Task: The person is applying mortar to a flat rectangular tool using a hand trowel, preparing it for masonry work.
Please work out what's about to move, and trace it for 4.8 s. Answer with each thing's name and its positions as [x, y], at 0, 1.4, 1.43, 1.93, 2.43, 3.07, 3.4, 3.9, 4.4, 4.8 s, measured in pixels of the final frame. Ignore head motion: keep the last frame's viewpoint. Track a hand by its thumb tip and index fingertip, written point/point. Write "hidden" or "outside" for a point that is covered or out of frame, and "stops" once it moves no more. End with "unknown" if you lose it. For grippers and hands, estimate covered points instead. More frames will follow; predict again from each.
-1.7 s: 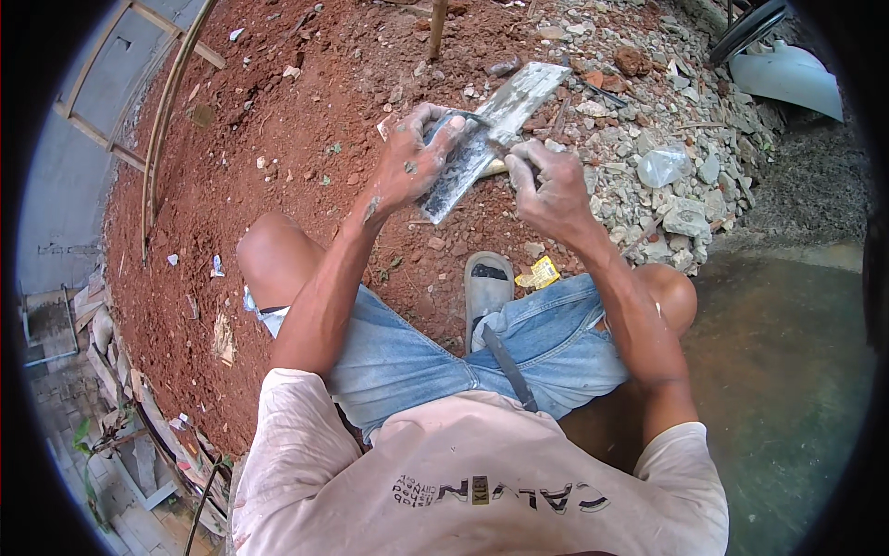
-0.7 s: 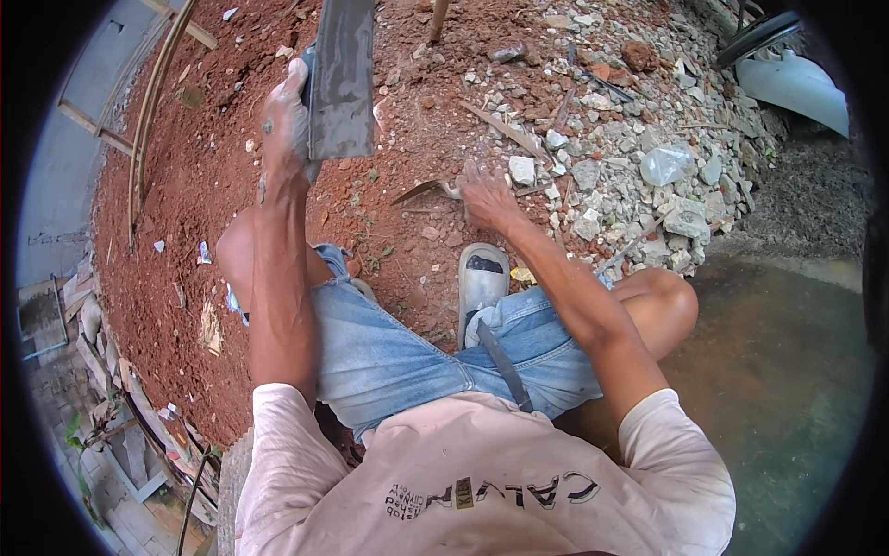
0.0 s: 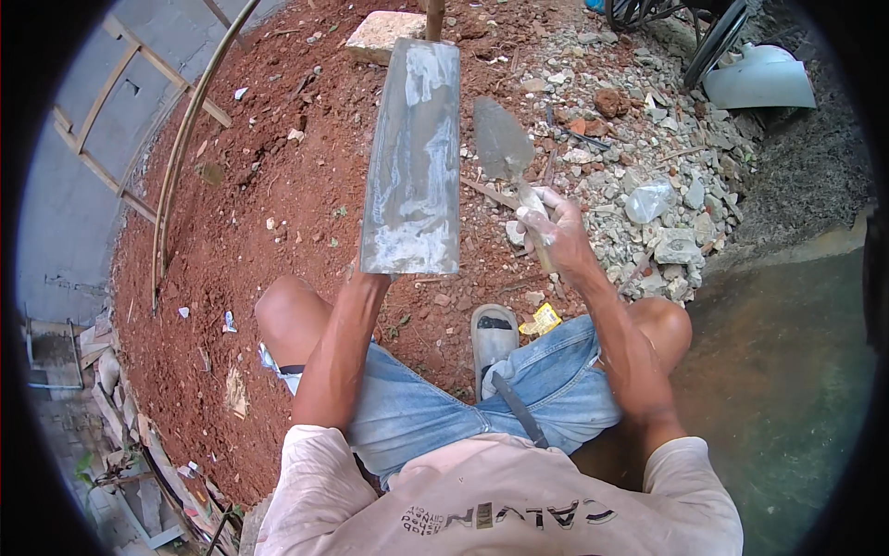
rectangular metal plastering float: [414, 160] [440, 178] [441, 181] [434, 172] [411, 173] [449, 192] [447, 178] hidden hidden hidden
pointed trowel with wooden handle: [517, 172] [532, 159] [537, 153] [507, 169] [451, 249] [501, 162] [497, 202] [512, 190] [535, 156] [525, 168]
left hand: [391, 181]/[410, 173] [421, 198]/[441, 185] [422, 198]/[442, 185] [419, 183]/[436, 179] [407, 190]/[428, 187] [416, 194]/[439, 190] [412, 200]/[429, 190] unknown
right hand: [521, 206]/[516, 201] [549, 192]/[534, 186] [549, 194]/[540, 185] [520, 216]/[529, 211] [499, 254]/[493, 244] [520, 199]/[522, 198] [509, 232]/[512, 233] [508, 233]/[513, 236] [520, 211]/[522, 212] [517, 220]/[519, 223]

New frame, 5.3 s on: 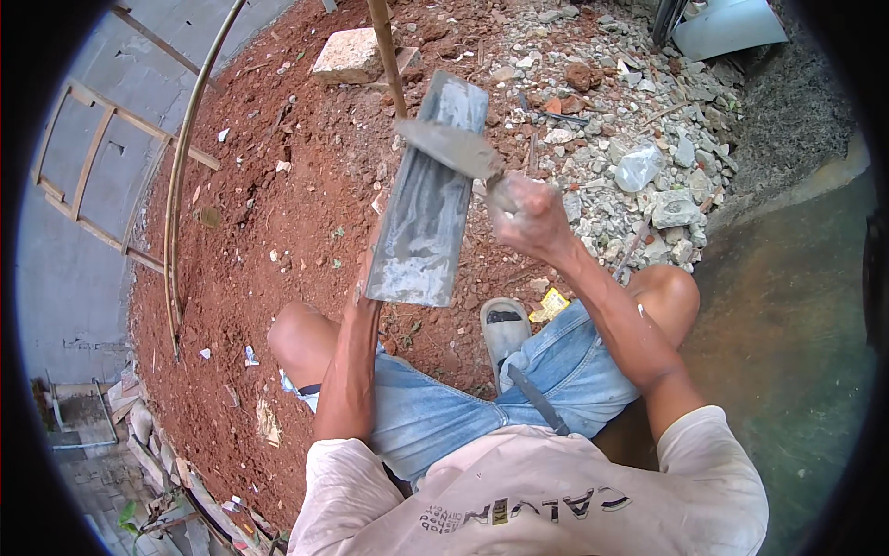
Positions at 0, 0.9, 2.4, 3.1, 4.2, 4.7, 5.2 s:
rectangular metal plastering float: hidden [449, 198] [434, 190] [407, 192] [344, 187] [333, 177] [408, 184]
pointed trowel with wooden handle: [479, 163] [530, 125] [498, 179] [468, 208] [492, 167] [452, 220] [505, 159]
right hand: [496, 214]/[503, 216] [534, 175]/[537, 178] [533, 202]/[507, 205] [478, 233]/[480, 234] [497, 211]/[505, 208] [478, 246]/[482, 231] [518, 195]/[523, 185]

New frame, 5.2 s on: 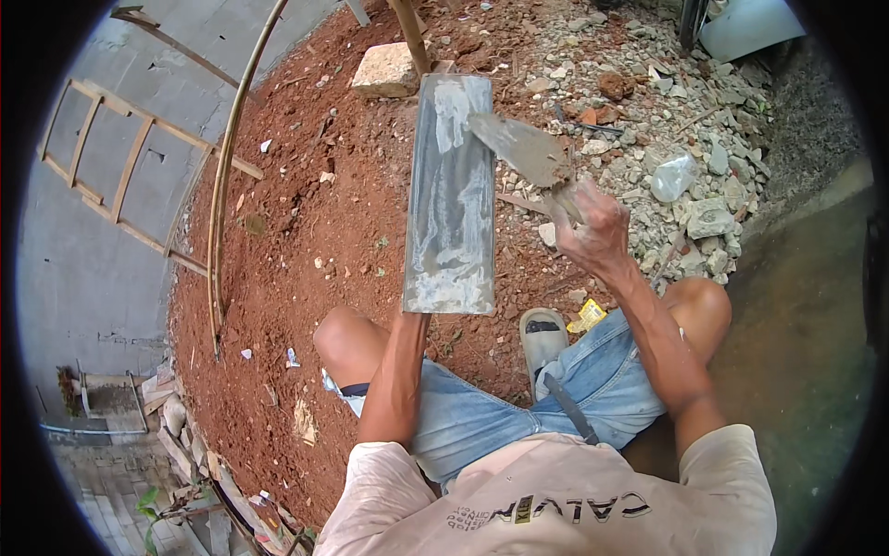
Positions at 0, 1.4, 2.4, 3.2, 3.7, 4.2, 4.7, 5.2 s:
rectangular metal plastering float: [451, 195] [431, 188] [504, 221] [561, 221] stops
pointed trowel with wooden handle: [545, 172] [551, 175] [636, 145] [589, 160] [445, 201] [430, 199] stops
thin flat wooden stick: [667, 260] [667, 260] [667, 260] [667, 260] [667, 260] [658, 274] [643, 243] [585, 235]
left hand: [420, 220]/[432, 205] [408, 210]/[426, 201] [484, 216]/[478, 230] [555, 207]/[558, 221] [442, 234]/[439, 244] [431, 229]/[431, 250] stops
right hand: [557, 207]/[562, 197] [548, 219]/[555, 226] [616, 162]/[611, 176] [572, 179]/[560, 180] [559, 228]/[567, 236] [681, 237]/[688, 250] [647, 234]/[655, 241] [601, 264]/[604, 261]

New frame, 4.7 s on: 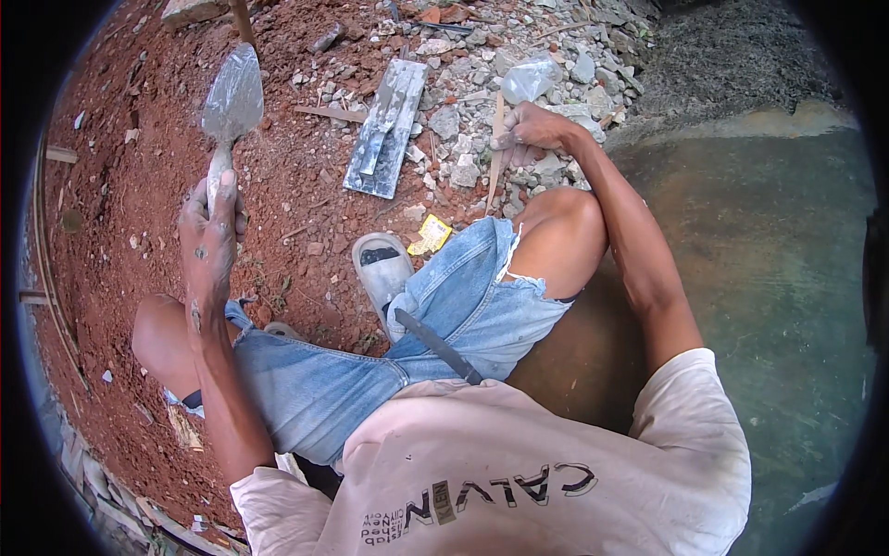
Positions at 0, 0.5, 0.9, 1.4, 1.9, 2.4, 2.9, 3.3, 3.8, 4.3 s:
pointed trowel with wooden handle: [228, 131] [226, 131] [225, 137] [228, 135] [237, 140] [334, 134] [355, 131] stops
thin flat wooden stick: [496, 147] [425, 142] [409, 171] [412, 244] [416, 114] [412, 101] [418, 98] [418, 101] [419, 106] [410, 125]
left hand: [231, 167]/[237, 194] [226, 168]/[231, 192] [227, 170]/[234, 190] [229, 164]/[234, 193] [243, 171]/[247, 193] [325, 183]/[317, 199] [344, 184]/[337, 201] [346, 181]/[339, 193] [349, 190]/[337, 178] [348, 187]/[334, 176]
right hand: [500, 137]/[509, 145] [444, 174]/[447, 171] [421, 202]/[423, 207] [427, 255]/[432, 249] [407, 145]/[404, 147] [384, 118]/[383, 121] [391, 115]/[391, 124] [393, 116]/[390, 120] [389, 121]/[384, 119] [378, 140]/[372, 130]

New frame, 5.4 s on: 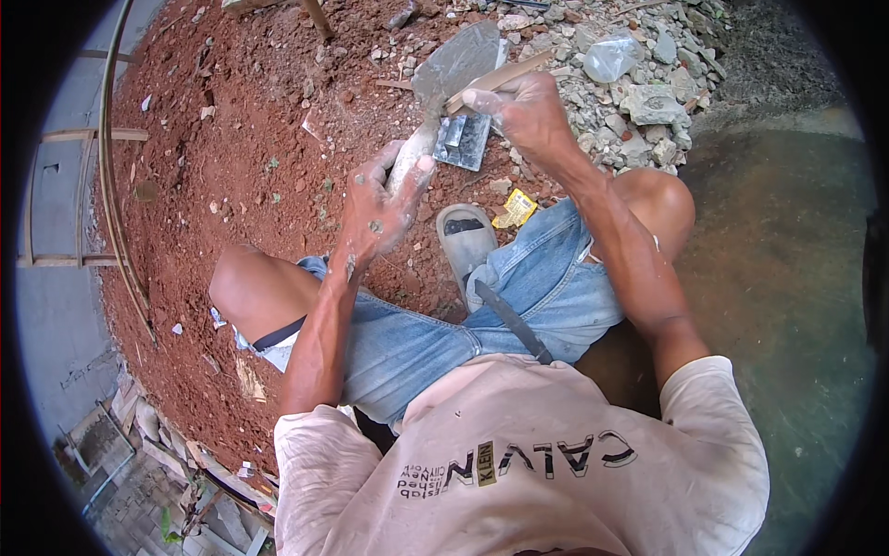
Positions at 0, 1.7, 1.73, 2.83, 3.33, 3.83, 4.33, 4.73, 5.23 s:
thin flat wooden stick: [497, 81] [484, 80] [487, 81] [516, 58] [515, 61] [496, 78] [489, 88] [514, 60] [438, 124]
left hand: [430, 154]/[425, 155] [439, 162]/[425, 140] [440, 162]/[425, 141] [436, 162]/[425, 140] [441, 163]/[429, 141] [442, 166]/[426, 139] [438, 162]/[422, 135] [426, 154]/[411, 133] [429, 164]/[415, 138]
right hand: [472, 95]/[470, 93] [459, 92]/[451, 85] [459, 97]/[451, 89] [468, 77]/[469, 88] [464, 84]/[461, 90] [462, 91]/[459, 100] [459, 97]/[453, 103] [474, 86]/[468, 96] [468, 128]/[467, 127]

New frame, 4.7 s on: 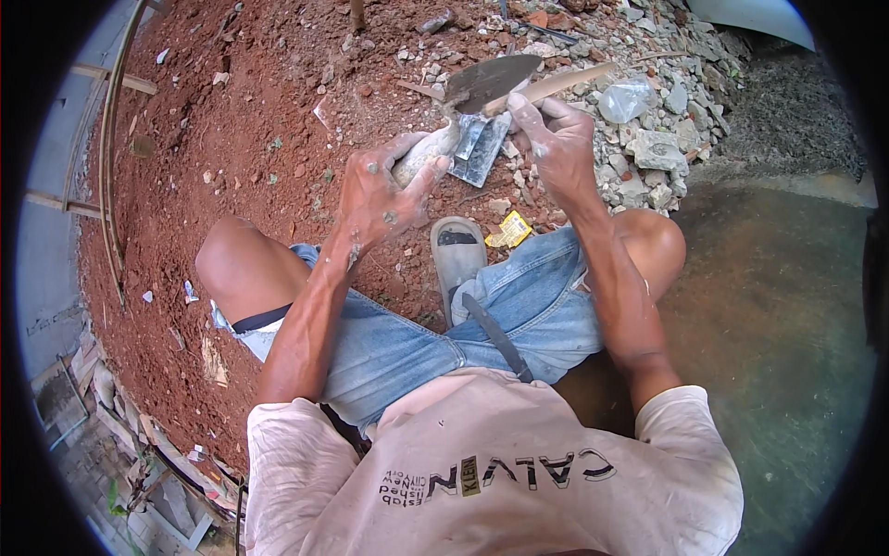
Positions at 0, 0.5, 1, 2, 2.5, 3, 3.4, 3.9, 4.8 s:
pointed trowel with wooden handle: [460, 101] [468, 111] [473, 114] [462, 98] [463, 94] [455, 91] [457, 97] [448, 96] [431, 84]
thin flat wooden stick: [547, 88] [461, 134] [461, 137] [459, 123] [460, 120] [460, 112] [460, 105] [465, 102] [489, 89]
left hand: [444, 161]/[431, 138] [446, 171]/[435, 144] [449, 177]/[440, 152] [437, 150]/[440, 145] [431, 142]/[444, 153] [430, 139]/[441, 155] [424, 133]/[446, 160] [420, 131]/[440, 152] [412, 131]/[411, 148]
right hand: [505, 105]/[496, 113] [489, 143]/[489, 142] [485, 148]/[486, 147] [471, 144]/[475, 143] [460, 147]/[476, 156] [465, 145]/[479, 153] [466, 137]/[478, 150] [477, 134]/[484, 141] [518, 106]/[510, 96]

